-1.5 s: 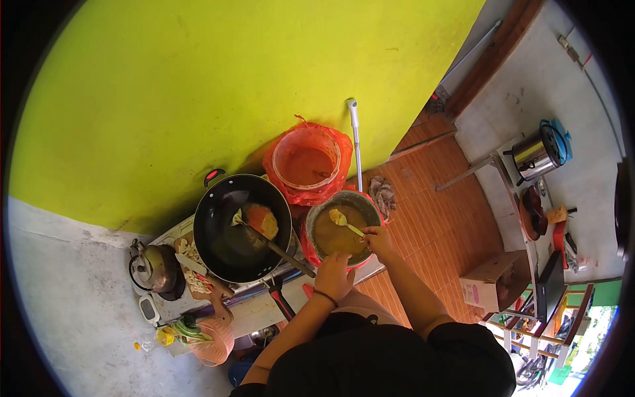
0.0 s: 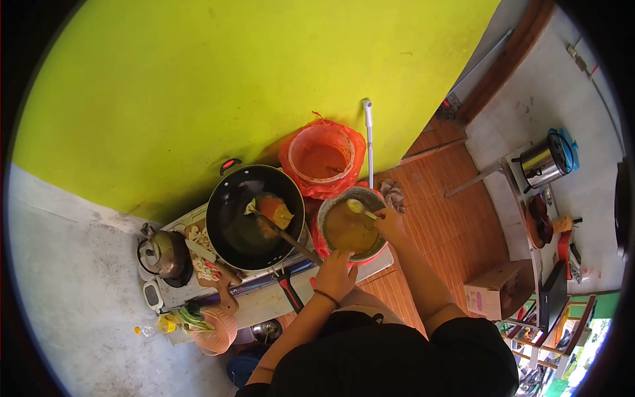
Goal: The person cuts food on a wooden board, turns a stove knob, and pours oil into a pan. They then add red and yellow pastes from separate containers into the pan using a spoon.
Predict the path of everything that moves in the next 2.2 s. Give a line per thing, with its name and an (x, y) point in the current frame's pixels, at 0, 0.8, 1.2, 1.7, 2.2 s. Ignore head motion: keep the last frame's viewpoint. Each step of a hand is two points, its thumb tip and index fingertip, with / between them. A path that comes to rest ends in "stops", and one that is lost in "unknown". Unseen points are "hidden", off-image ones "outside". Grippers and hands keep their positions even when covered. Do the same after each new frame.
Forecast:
metal spoon: (363, 210) (369, 224) (361, 219) (359, 208) (360, 206)
left hand: (357, 266)/(351, 254) (369, 260)/(363, 247) (368, 261)/(363, 248) (366, 262)/(362, 249) (363, 268)/(358, 256)

